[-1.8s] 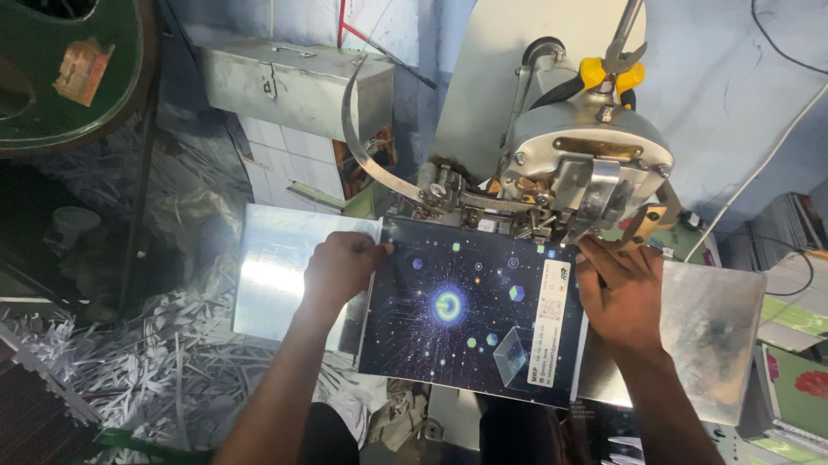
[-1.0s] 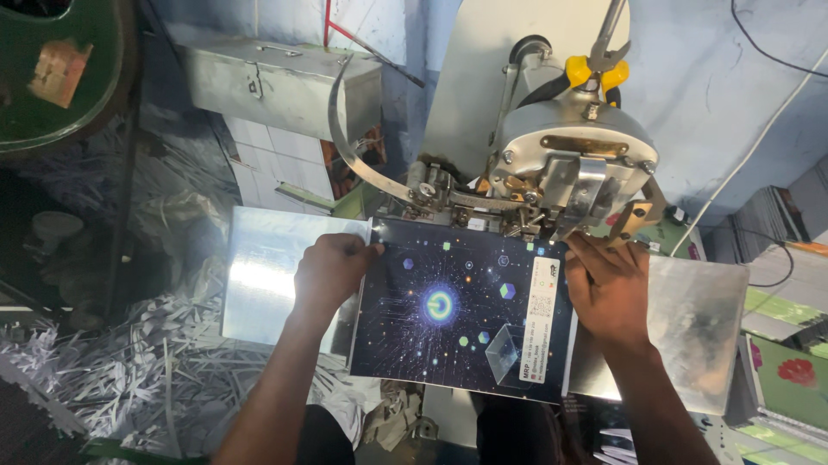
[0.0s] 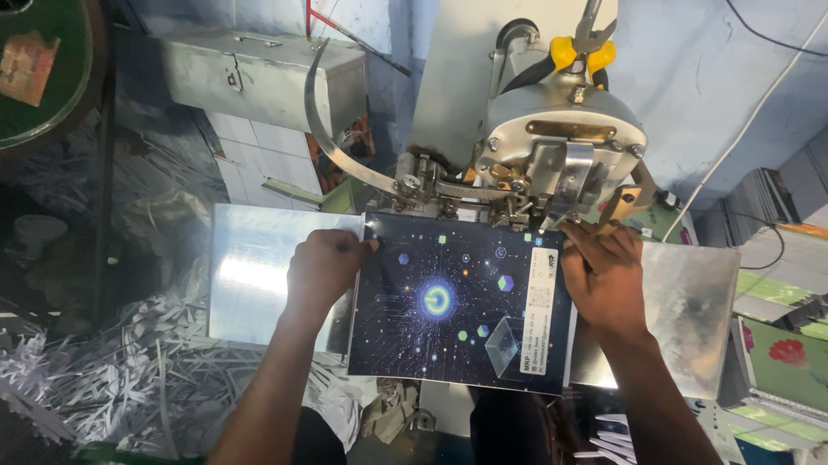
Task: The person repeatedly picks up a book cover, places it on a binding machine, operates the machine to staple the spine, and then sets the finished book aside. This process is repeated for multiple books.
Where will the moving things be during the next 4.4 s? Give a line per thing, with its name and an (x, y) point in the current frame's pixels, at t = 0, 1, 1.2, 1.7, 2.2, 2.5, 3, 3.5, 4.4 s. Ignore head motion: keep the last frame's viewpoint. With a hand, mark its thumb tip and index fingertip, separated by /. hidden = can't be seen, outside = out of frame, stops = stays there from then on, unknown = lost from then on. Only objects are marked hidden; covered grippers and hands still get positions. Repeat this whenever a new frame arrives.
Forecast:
dark blue space-print notebook: (461, 302) (485, 306) (505, 308) (517, 309) (519, 309) (520, 311) (523, 311) (533, 309) (574, 314)
left hand: (375, 244)/(359, 261) (399, 244)/(382, 257) (417, 247)/(402, 268) (430, 250)/(412, 270) (430, 249)/(411, 269) (432, 252)/(411, 269) (434, 247)/(417, 264) (443, 248)/(425, 260) (478, 253)/(459, 264)
right hand: (570, 250)/(563, 227) (587, 255)/(581, 230) (608, 253)/(606, 234) (622, 253)/(617, 232) (622, 254)/(617, 237) (625, 255)/(619, 234) (629, 256)/(622, 230) (638, 246)/(630, 229) (592, 264)/(603, 240)

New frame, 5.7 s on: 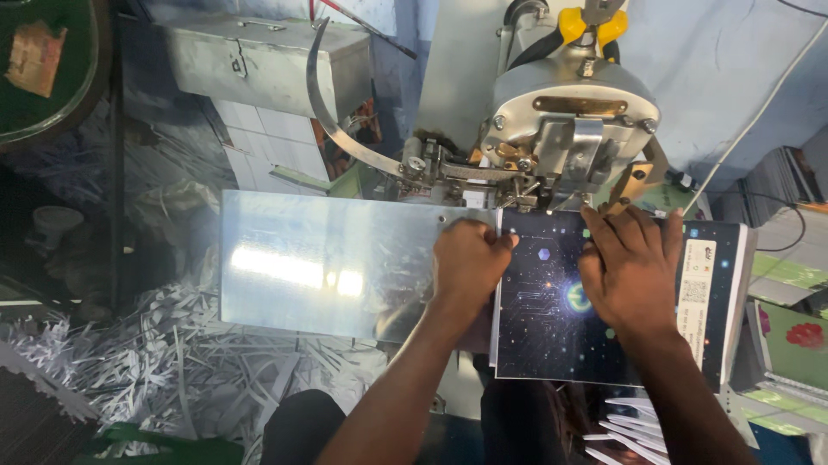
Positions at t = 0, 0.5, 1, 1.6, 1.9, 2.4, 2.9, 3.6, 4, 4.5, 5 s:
dark blue space-print notebook: (616, 300) (611, 301) (754, 297) outside outside outside outside hidden hidden hidden hidden
left hand: (514, 238)/(495, 253) (516, 242)/(493, 265) (512, 240)/(499, 267) (516, 239)/(500, 262) (513, 238)/(497, 262) (508, 240)/(493, 263) (510, 251)/(499, 262) (420, 269)/(419, 257) (272, 288)/(261, 252) (7, 332)/outside outside
right hand: (589, 253)/(590, 211) (633, 280)/(627, 213) (804, 287)/(819, 264) outside outside outside (810, 400)/outside (542, 266)/(552, 235) (517, 242)/(531, 206) (518, 239)/(534, 212) (510, 241)/(514, 229)

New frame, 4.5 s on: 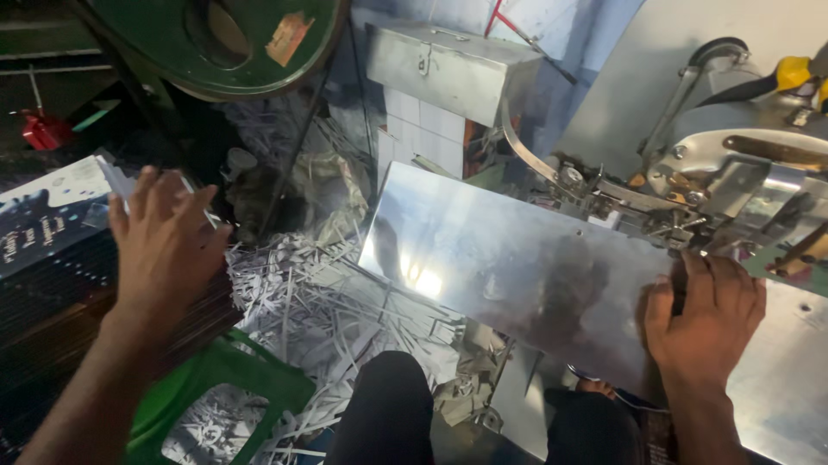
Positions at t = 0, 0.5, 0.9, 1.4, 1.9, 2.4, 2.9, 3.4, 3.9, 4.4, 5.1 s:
dark blue space-print notebook: (45, 220) (33, 227) (40, 227) (88, 244) (142, 244) (189, 247) (192, 247) (194, 242) (213, 234) (274, 215) (333, 187)
left hand: (230, 234)/(211, 192) (148, 246)/(83, 210) (121, 247)/(106, 225) (198, 231)/(206, 217) (267, 285)/(248, 233) (190, 201)/(175, 190) (186, 201)/(173, 181) (180, 195)/(164, 175) (195, 187)/(184, 169) (258, 165)/(248, 144) (217, 228)/(218, 172)
right hand: (661, 286)/(688, 263) (651, 285)/(659, 275) (565, 271)/(560, 255) (351, 221)/(354, 209) (273, 233)/(268, 230) (293, 235)/(291, 222) (296, 238)/(326, 206) (299, 235)/(330, 197) (324, 228)/(343, 184) (383, 215)/(384, 185) (442, 213)/(440, 189)

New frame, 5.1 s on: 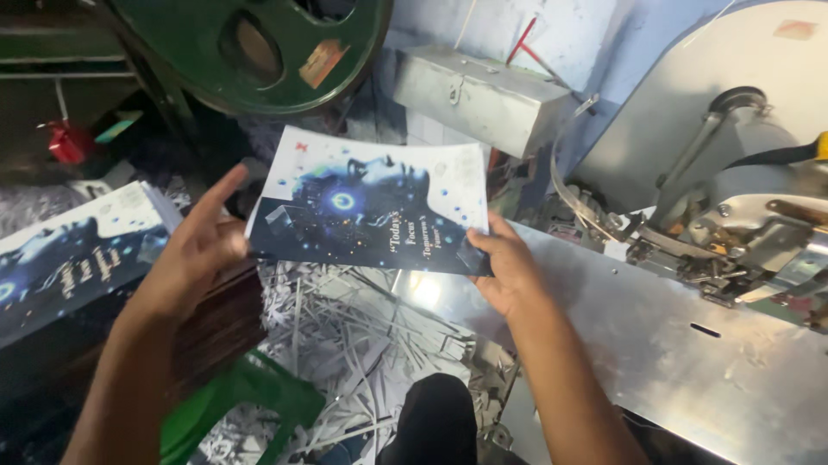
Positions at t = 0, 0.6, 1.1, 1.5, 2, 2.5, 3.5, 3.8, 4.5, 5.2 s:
dark blue space-print notebook: (373, 207) (381, 181) (385, 168) (396, 193) (441, 261) (477, 285) (569, 319) (592, 328) (609, 339) (622, 344)
left hand: (248, 241)/(248, 182) (284, 149)/(283, 118) (299, 108)/(301, 81) (316, 117)/(323, 88) (383, 196)/(389, 174) (428, 216)/(417, 189) (510, 241)/(493, 244) (529, 250)/(511, 249) (548, 260)/(529, 260) (553, 276)/(559, 250)
right hand: (469, 232)/(466, 207) (531, 198)/(479, 220) (498, 186)/(488, 186) (501, 206)/(489, 193) (536, 250)/(526, 257) (571, 269)/(580, 302) (677, 307)/(689, 330) (703, 320)/(719, 341) (731, 345)/(749, 306) (735, 351)/(753, 309)

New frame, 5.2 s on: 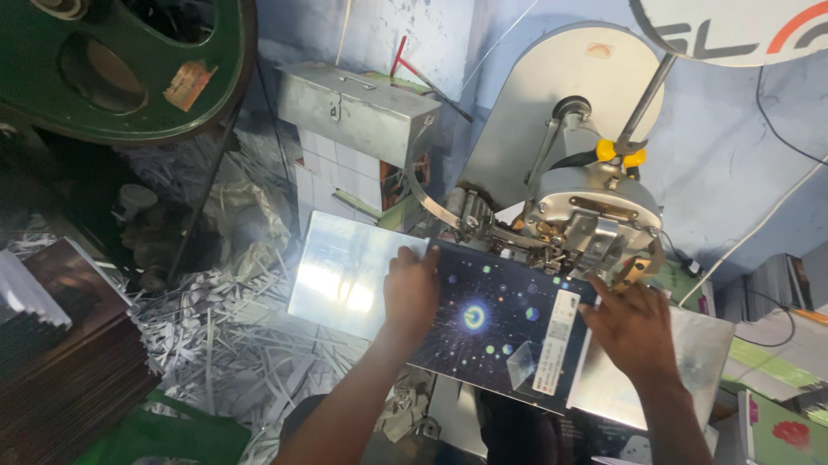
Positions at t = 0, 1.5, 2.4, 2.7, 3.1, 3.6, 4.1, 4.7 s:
dark blue space-print notebook: (495, 324) (569, 349) (611, 355) (616, 356) (620, 359) (618, 368) (758, 397) outside
left hand: (432, 272)/(435, 248) (499, 303)/(509, 271) (531, 318)/(540, 284) (534, 319)/(543, 283) (535, 319)/(542, 283) (531, 324)/(536, 286) (527, 323)/(518, 308) (528, 331)/(522, 308)
right hand: (583, 314)/(593, 277) (605, 318)/(622, 293) (593, 315)/(607, 281) (596, 315)/(610, 282) (597, 315)/(611, 285) (621, 349)/(621, 286) (736, 375)/(742, 355) outside

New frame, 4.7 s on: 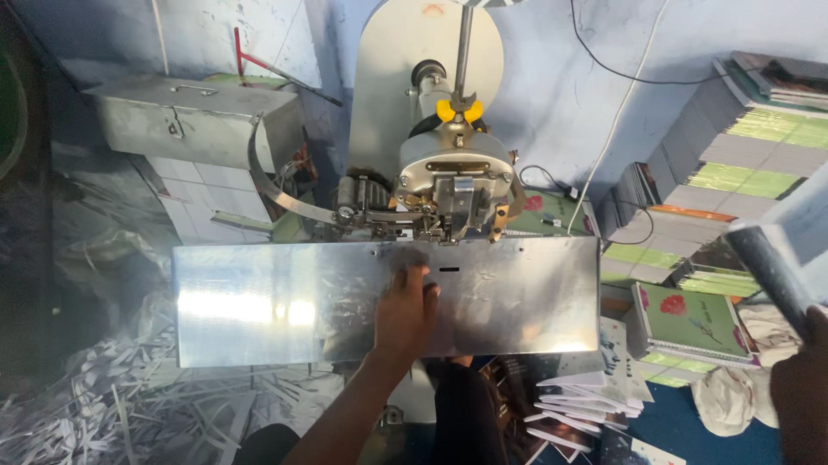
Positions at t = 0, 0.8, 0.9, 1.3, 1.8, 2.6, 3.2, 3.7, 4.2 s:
dark blue space-print notebook: (776, 278) (572, 385) (572, 385) (572, 385) (572, 385) hidden hidden hidden hidden
left hand: (436, 288)/(425, 269) (437, 295)/(429, 269) (437, 296)/(428, 269) (420, 296)/(420, 279) (342, 297)/(343, 290) (111, 357)/(74, 327) outside outside outside
right hand: (770, 346)/(777, 330) (650, 292)/(684, 266) (637, 271)/(671, 243) (505, 270)/(509, 246) (376, 273)/(368, 246) (330, 262)/(325, 232) (322, 261)/(317, 231) (282, 280)/(277, 255) (29, 348)/(55, 358)

